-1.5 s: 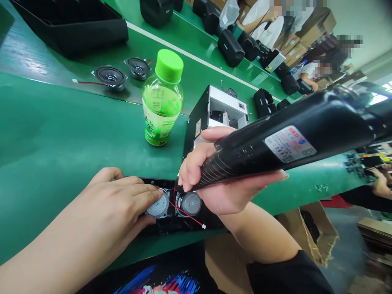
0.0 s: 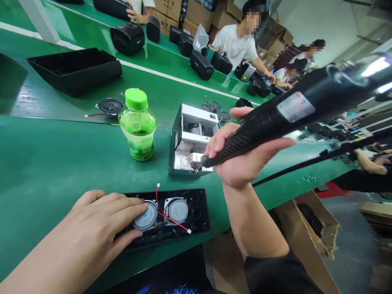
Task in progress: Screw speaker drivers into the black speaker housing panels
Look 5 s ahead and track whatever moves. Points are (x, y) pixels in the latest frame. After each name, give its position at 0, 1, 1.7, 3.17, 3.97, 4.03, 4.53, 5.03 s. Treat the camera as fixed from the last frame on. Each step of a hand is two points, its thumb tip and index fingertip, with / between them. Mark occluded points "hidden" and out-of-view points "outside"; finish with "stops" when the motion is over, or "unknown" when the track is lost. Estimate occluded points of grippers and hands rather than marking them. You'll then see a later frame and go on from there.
black electric screwdriver: (282, 118) (330, 211) hidden hidden outside (253, 275) (278, 116) (234, 136)
black speaker housing panel: (162, 216) (149, 219) (162, 216) (162, 217) (152, 222) (153, 221) (179, 212) (180, 209)
left hand: (139, 224)/(149, 210) (180, 218)/(182, 227) (165, 222)/(157, 240) (141, 223)/(152, 210) (132, 249)/(123, 187) (129, 245)/(120, 186) (154, 232)/(150, 180) (161, 239)/(151, 179)

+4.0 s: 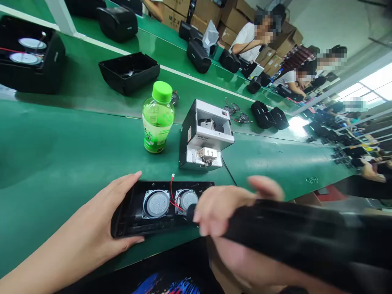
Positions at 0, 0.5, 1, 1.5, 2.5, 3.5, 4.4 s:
black electric screwdriver: (288, 237) (304, 110) (262, 127) (218, 144) (216, 146) (260, 212) (198, 252)
black speaker housing panel: (165, 208) (190, 202) (191, 199) (187, 200) (187, 200) (189, 200) (181, 200)
left hand: (142, 229)/(136, 174) (164, 220)/(164, 170) (172, 225)/(164, 169) (176, 229)/(166, 169) (173, 226)/(168, 172) (174, 226)/(166, 170) (177, 228)/(171, 169)
right hand: (292, 222)/(252, 180) (345, 124)/(249, 108) unknown

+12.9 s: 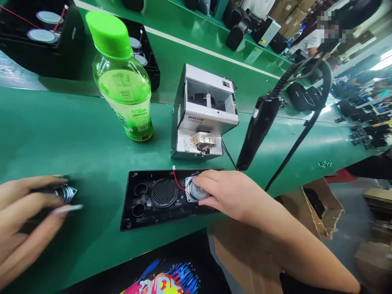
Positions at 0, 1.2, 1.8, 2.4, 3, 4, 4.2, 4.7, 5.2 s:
black speaker housing panel: (168, 198) (168, 198) (168, 198) (168, 198) (168, 198) (181, 193) (181, 196) (176, 197) (163, 198)
silver speaker driver with red wire: hidden (155, 201) (163, 192) (163, 194) (163, 193) (165, 191) (162, 196) (162, 196) hidden
right hand: (198, 202)/(196, 189) (180, 187)/(186, 194) (203, 195)/(192, 194) (201, 195)/(189, 194) (244, 142)/(268, 116) unknown

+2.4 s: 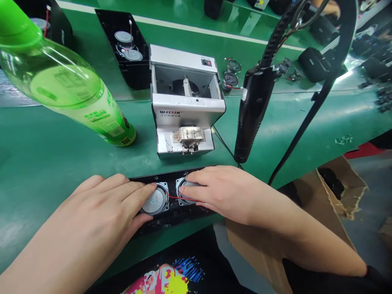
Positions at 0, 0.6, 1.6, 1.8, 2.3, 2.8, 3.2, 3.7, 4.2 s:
black speaker housing panel: (171, 200) (171, 200) (173, 197) (170, 202) (167, 202) (156, 203) (153, 205) (153, 199) (159, 195)
left hand: (143, 207)/(153, 196) (141, 207)/(150, 199) (150, 203)/(157, 190) (163, 217)/(157, 180) (156, 214)/(161, 186) (174, 200)/(186, 186) (175, 200)/(184, 190) (178, 201)/(188, 189) (179, 200)/(187, 185)
right hand: (196, 196)/(183, 195) (237, 132)/(262, 95) unknown

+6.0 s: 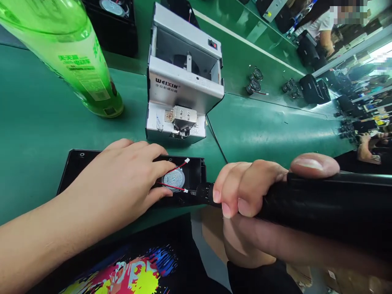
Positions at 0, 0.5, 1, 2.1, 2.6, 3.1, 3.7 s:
black speaker housing panel: (135, 178) (137, 181) (140, 184) (139, 185) (141, 183) (141, 183) (139, 179)
silver speaker driver with red wire: (173, 179) (174, 179) (173, 182) (168, 179) (168, 179) (168, 179) (163, 180)
left hand: (165, 184)/(171, 170) (167, 184)/(171, 171) (162, 184)/(172, 173) (154, 224)/(172, 202) (160, 221)/(174, 202) (161, 216)/(174, 200) (158, 196)/(162, 182)

